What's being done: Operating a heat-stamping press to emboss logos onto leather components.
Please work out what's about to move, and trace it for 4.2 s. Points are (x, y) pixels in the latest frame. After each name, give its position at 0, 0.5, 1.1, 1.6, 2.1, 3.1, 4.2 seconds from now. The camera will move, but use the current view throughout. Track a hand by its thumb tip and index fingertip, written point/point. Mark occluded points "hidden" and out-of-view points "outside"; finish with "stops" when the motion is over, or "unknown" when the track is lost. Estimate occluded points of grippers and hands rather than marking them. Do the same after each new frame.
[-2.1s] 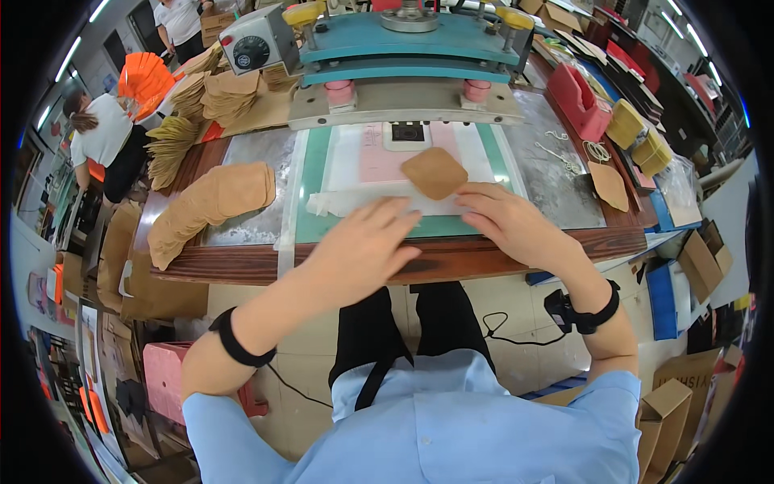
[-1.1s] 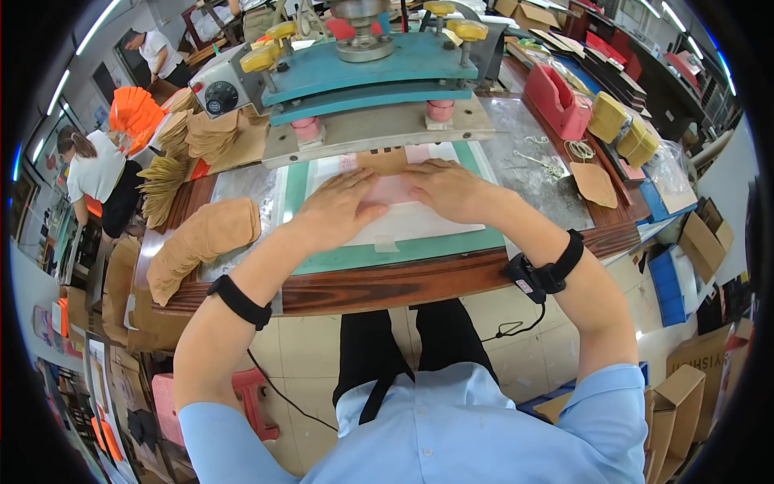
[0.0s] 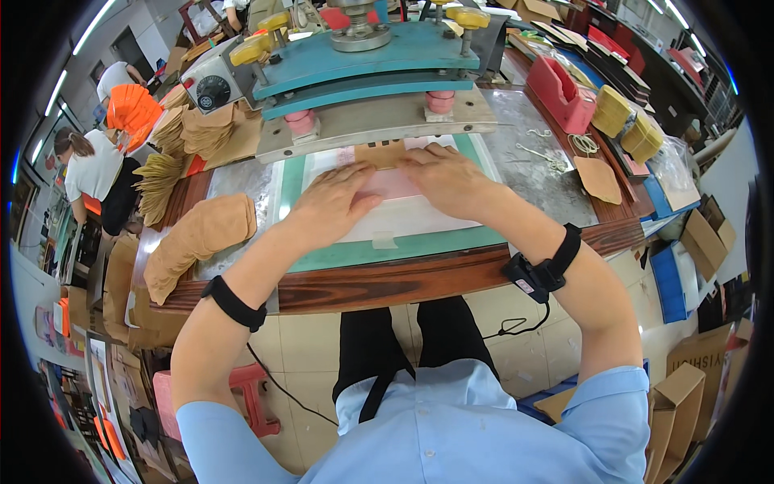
left hand: (375, 200)/(368, 170) (366, 189)/(361, 166) (367, 190)/(364, 168) (363, 188)/(362, 169) (377, 332)/(373, 318) (309, 252)/(323, 229) (309, 250)/(320, 229)
right hand: (427, 181)/(407, 166) (427, 170)/(408, 159) (424, 176)/(409, 167) (421, 175)/(411, 169) (444, 259)/(414, 243) (478, 223)/(459, 207) (473, 222)/(455, 202)

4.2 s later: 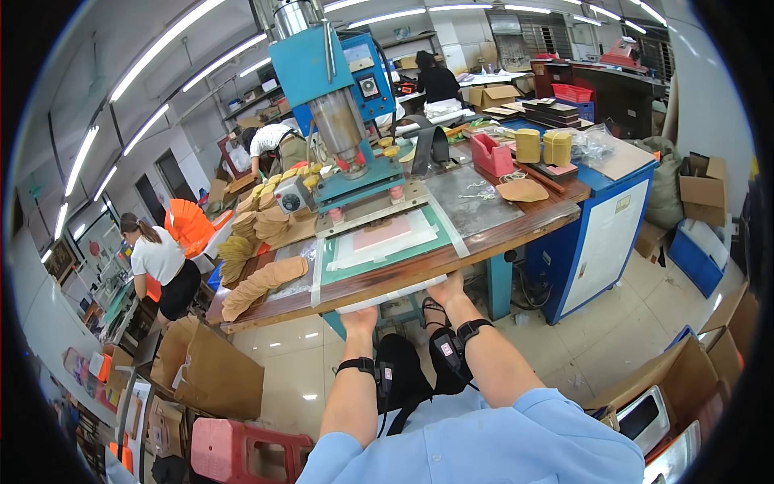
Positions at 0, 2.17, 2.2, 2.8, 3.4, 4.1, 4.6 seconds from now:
tan leather piece: (376, 225) (376, 225) (376, 225) (376, 225) (376, 225) (376, 224) (332, 257)
left hand: (342, 295)/(349, 282) (342, 298)/(349, 283) (342, 298)/(349, 283) (342, 297)/(349, 282) (361, 315)/(376, 313) (360, 258)/(368, 259) (321, 256)/(322, 255)
right hand: (450, 258)/(435, 250) (450, 259)/(435, 250) (450, 259)/(435, 251) (449, 261)/(435, 252) (445, 297)/(439, 303) (380, 245)/(379, 232) (413, 249)/(408, 238)

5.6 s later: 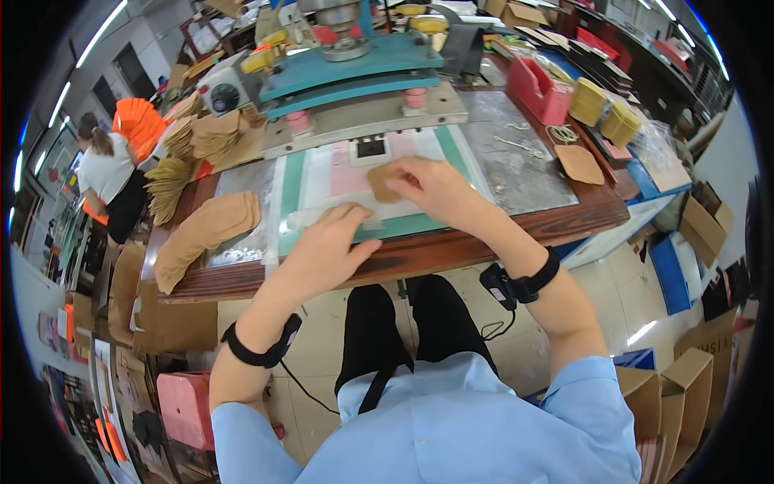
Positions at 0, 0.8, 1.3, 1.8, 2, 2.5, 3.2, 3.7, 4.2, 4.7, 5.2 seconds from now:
tan leather piece: (387, 183) (369, 150) stops
left hand: (374, 243)/(369, 215) (370, 193)/(356, 161) unknown
right hand: (401, 178)/(404, 172) (388, 186)/(387, 168) (393, 179)/(392, 162) (394, 178)/(394, 165) (400, 174)/(393, 161) (407, 170)/(392, 161) (477, 220)/(460, 216) (479, 214)/(460, 200) stops

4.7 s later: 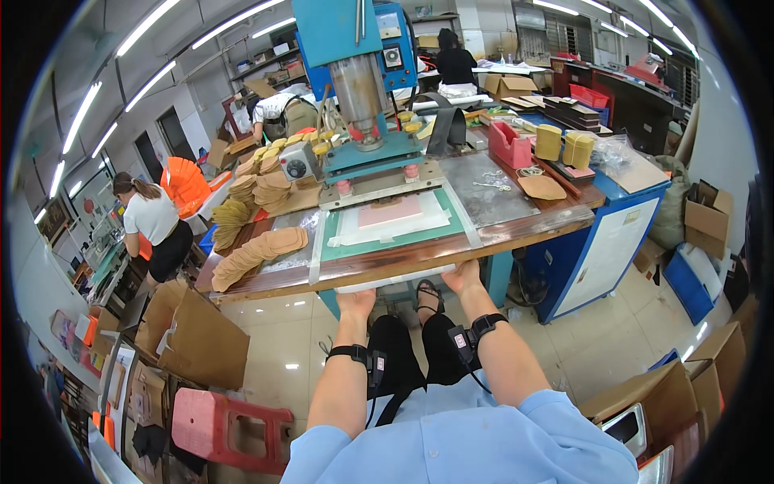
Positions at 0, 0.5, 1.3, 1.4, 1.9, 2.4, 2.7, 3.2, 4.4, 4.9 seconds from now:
tan leather piece: (387, 203) (387, 203) (387, 203) (387, 203) (387, 203) (387, 203) (387, 203) (387, 203) (355, 227) (293, 238)
left hand: (342, 273)/(350, 261) (340, 274)/(349, 261) (339, 275)/(349, 261) (338, 275)/(349, 261) (339, 275)/(350, 262) (338, 276)/(348, 262) (339, 276)/(349, 262) (339, 276)/(351, 264) (347, 227)/(349, 228) (286, 228)/(282, 218)

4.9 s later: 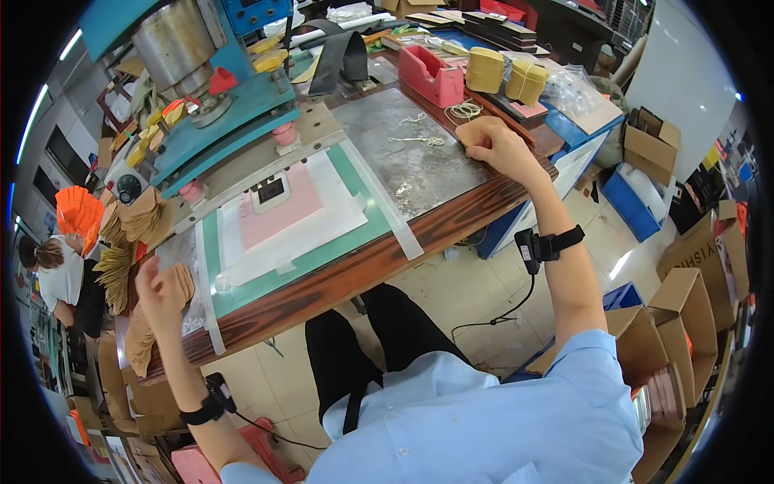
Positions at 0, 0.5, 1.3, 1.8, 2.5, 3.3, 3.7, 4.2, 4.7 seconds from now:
tan leather piece: (475, 132) (465, 143) (283, 212) (270, 192) stops
left hand: (165, 273)/(156, 260) (238, 282)/(237, 271) (308, 265)/(281, 231) (282, 228)/(262, 205) (276, 233)/(261, 211) (267, 228)/(262, 214) (268, 229)/(262, 213) (357, 386)/(348, 386) (250, 298)/(259, 287)
right hand: (474, 154)/(483, 146) (468, 144)/(470, 147) (320, 250)/(308, 230) (295, 219)/(291, 198) (301, 213)/(294, 199) (315, 197)/(297, 193) (315, 203)/(300, 194) (404, 359)/(388, 361) (392, 226)/(375, 222)

